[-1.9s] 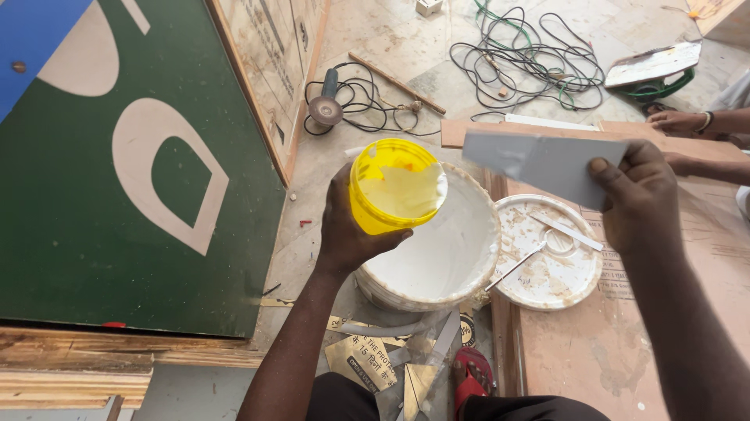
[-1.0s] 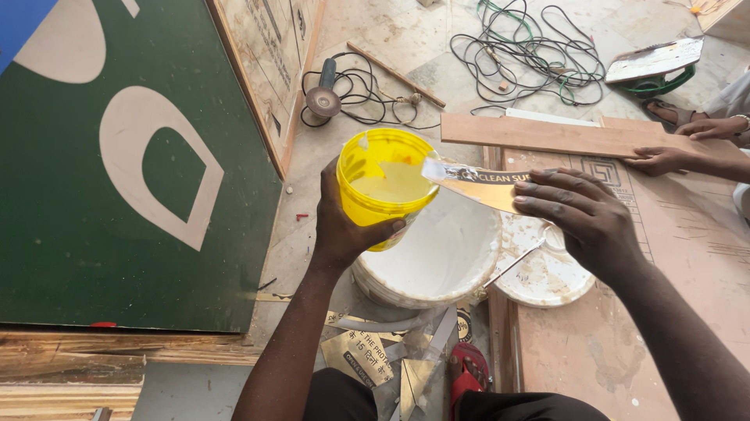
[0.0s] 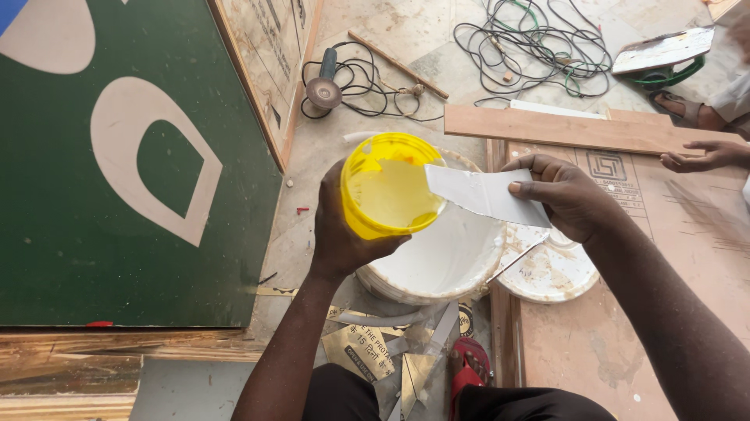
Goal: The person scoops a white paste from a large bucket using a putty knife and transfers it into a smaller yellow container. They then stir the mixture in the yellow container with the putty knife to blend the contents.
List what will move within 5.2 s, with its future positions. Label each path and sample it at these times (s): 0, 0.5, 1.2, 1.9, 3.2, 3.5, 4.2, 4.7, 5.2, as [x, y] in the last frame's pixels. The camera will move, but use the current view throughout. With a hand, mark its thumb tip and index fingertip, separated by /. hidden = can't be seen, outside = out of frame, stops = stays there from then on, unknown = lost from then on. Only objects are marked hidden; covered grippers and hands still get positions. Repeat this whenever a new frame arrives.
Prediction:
small yellow plastic container: [393, 187] [370, 185] [349, 214] [358, 182] [405, 171] [403, 173] [427, 190] [410, 187] [420, 188]
grey and gold flat putty knife: [490, 194] [493, 188] [486, 186] [478, 184] [501, 168] [520, 168] [504, 198] [563, 186] [488, 190]
left hand: [408, 237]/[350, 160] [388, 234]/[322, 162] [373, 262]/[298, 195] [370, 229]/[323, 155] [420, 208]/[369, 141] [416, 210]/[366, 143] [437, 238]/[391, 162] [421, 237]/[369, 164] [435, 235]/[382, 162]
right hand: [513, 189]/[505, 173] [519, 183]/[515, 166] [360, 250]/[347, 241] [524, 176]/[520, 173] [547, 179]/[551, 189] [580, 177]/[584, 189] [533, 183]/[524, 173] [610, 175]/[610, 159] [532, 214]/[509, 209]

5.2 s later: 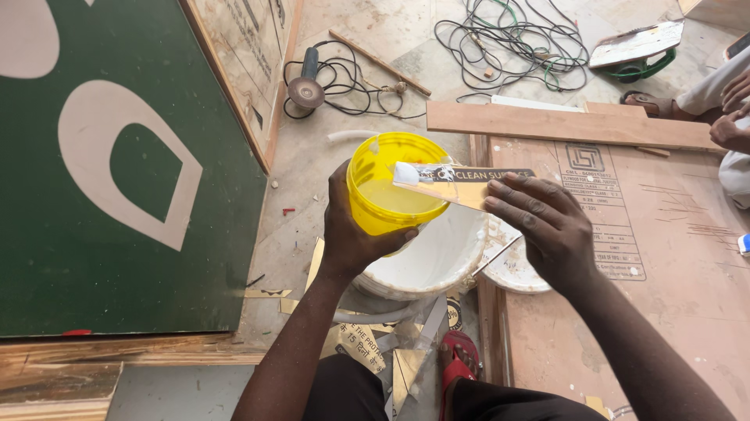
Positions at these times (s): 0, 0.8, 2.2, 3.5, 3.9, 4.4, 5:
small yellow plastic container: [397, 185] [382, 190] [319, 227] [366, 182] [408, 178] [392, 186] [385, 192]
grey and gold flat putty knife: [464, 185] [524, 170] [401, 240] [500, 181] [473, 175] [466, 180] [517, 177]
left hand: [414, 231]/[359, 160] [398, 238]/[340, 165] [350, 278]/[273, 215] [375, 228]/[329, 155] [417, 222]/[377, 150] [407, 227]/[355, 158] [398, 238]/[344, 171]
right hand: [507, 207]/[485, 203] [587, 199]/[580, 183] [409, 215]/[396, 217] [541, 193]/[551, 194] [522, 192]/[534, 191] [514, 197]/[496, 193] [568, 183]/[555, 184]

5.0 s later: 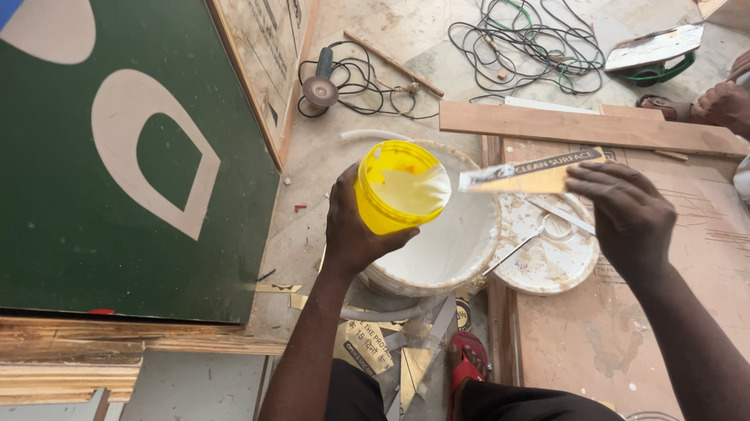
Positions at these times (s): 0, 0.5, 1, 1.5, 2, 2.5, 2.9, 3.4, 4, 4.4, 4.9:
small yellow plastic container: [402, 187] [409, 215] [398, 212] [392, 209] [377, 209] [369, 207] [328, 212] [323, 219] [339, 200] [391, 188] [395, 189]
grey and gold flat putty knife: [533, 174] [517, 204] [495, 199] [507, 173] [464, 202] [502, 199] [408, 226] [399, 253] [453, 196] [523, 141] [450, 183]
left hand: [413, 232]/[362, 166] [420, 251]/[370, 191] [413, 246]/[356, 189] [410, 253]/[349, 186] [395, 251]/[344, 189] [388, 249]/[333, 188] [358, 252]/[283, 199] [352, 262]/[275, 206] [352, 247]/[299, 173] [393, 233]/[365, 155] [401, 233]/[366, 161]
right hand: [584, 181]/[572, 181] [563, 190]/[558, 174] [521, 182]/[516, 175] [565, 179]/[584, 179] [513, 223]/[522, 227] [552, 210]/[566, 213] [409, 201]/[412, 203] [394, 234]/[380, 232] [480, 184]/[472, 175] [574, 133]/[568, 117] [506, 185]/[509, 185]

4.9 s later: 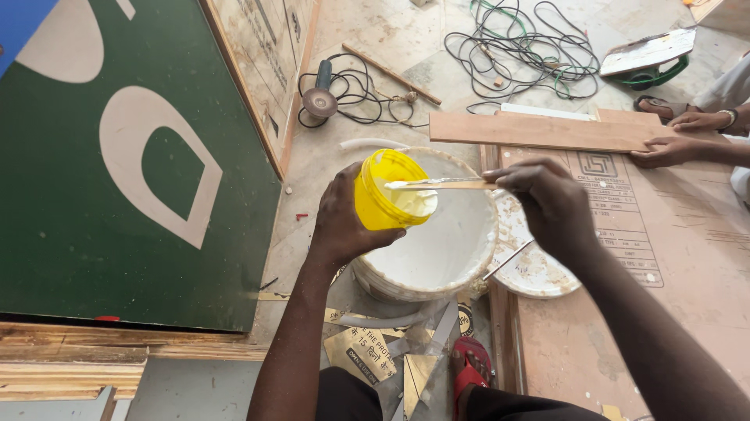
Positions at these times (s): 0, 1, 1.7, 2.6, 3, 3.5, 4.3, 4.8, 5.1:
small yellow plastic container: [394, 191] [382, 200] [377, 202] [375, 204] [370, 205] [371, 203] [368, 204] [369, 204] [347, 212]
grey and gold flat putty knife: [448, 184] [461, 207] [459, 195] [475, 183] [412, 208] [453, 215] [451, 205] [498, 199] [428, 221]
left hand: [401, 234]/[365, 163] [388, 243]/[354, 176] [383, 247]/[346, 179] [381, 248]/[342, 182] [380, 249]/[341, 185] [380, 248]/[340, 183] [380, 248]/[339, 186] [379, 250]/[338, 185] [362, 259]/[303, 193]
right hand: [502, 184]/[505, 184] [508, 216]/[478, 219] [492, 195]/[491, 179] [514, 209]/[530, 202] [452, 236]/[431, 222] [498, 235]/[474, 227] [478, 213]/[471, 201] [527, 214]/[529, 199] [443, 213]/[434, 205]

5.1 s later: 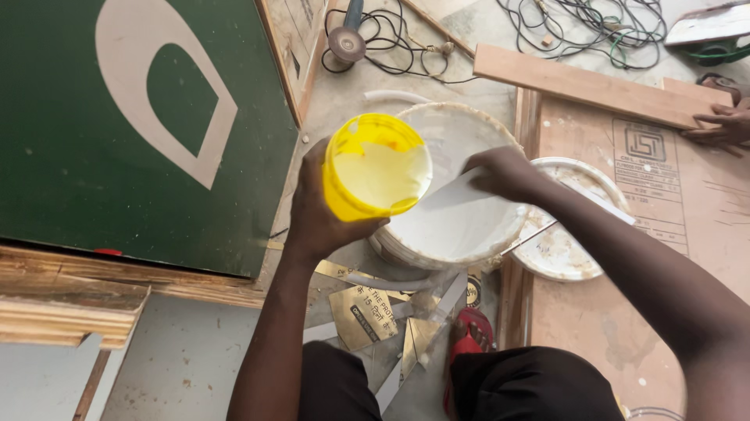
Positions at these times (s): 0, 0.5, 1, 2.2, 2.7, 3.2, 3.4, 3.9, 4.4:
small yellow plastic container: [376, 168] [345, 202] [365, 175] [406, 167] [400, 172] [398, 172] [395, 174] stops
grey and gold flat putty knife: [455, 192] [452, 183] [449, 174] [464, 170] [500, 184] [517, 164] [472, 176] [523, 190] [438, 184]
left hand: [386, 220]/[332, 142] [363, 254]/[293, 174] [370, 227]/[330, 142] [416, 207]/[379, 135] [406, 214]/[369, 143] [404, 216]/[366, 144] [403, 217]/[365, 145] [402, 218]/[359, 147] [403, 219]/[359, 146]
right hand: [472, 185]/[464, 175] [400, 228]/[373, 217] [474, 161]/[461, 155] [508, 191]/[497, 183] [551, 201]/[534, 198] [563, 175]/[563, 153] [509, 172]/[499, 154] [556, 183]/[545, 164] [483, 211]/[477, 208]

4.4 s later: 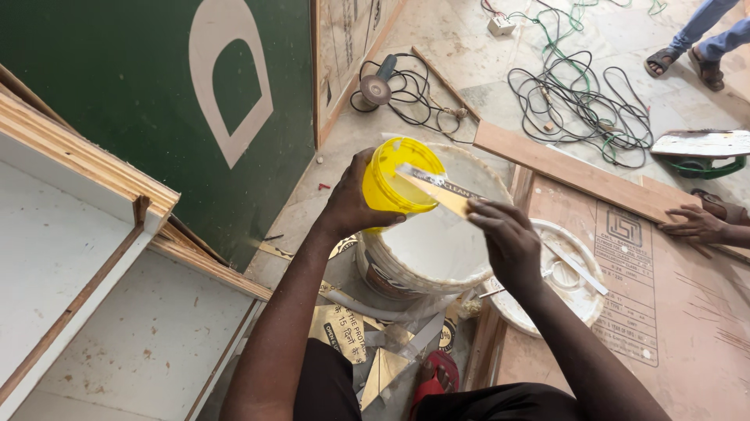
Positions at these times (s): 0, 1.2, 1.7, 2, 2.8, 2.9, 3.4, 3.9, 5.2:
small yellow plastic container: [401, 180] [378, 169] [366, 180] [379, 177] [420, 186] [413, 186] stops
grey and gold flat putty knife: [441, 191] [414, 237] [428, 242] [468, 205] [467, 186] [455, 191] [451, 195] [493, 216] [522, 225]
left hand: [402, 221]/[377, 150] [380, 218]/[340, 142] [370, 230]/[331, 152] [375, 226]/[352, 144] [420, 227]/[394, 154] [414, 225]/[387, 155] [406, 228]/[381, 163] stops
right hand: [475, 223]/[471, 217] [413, 221]/[405, 212] [408, 230]/[403, 225] [489, 194]/[482, 187] [527, 196]/[522, 190] [500, 207]/[500, 203] [484, 218]/[466, 210] [527, 238]/[510, 234] [549, 222]/[547, 207]

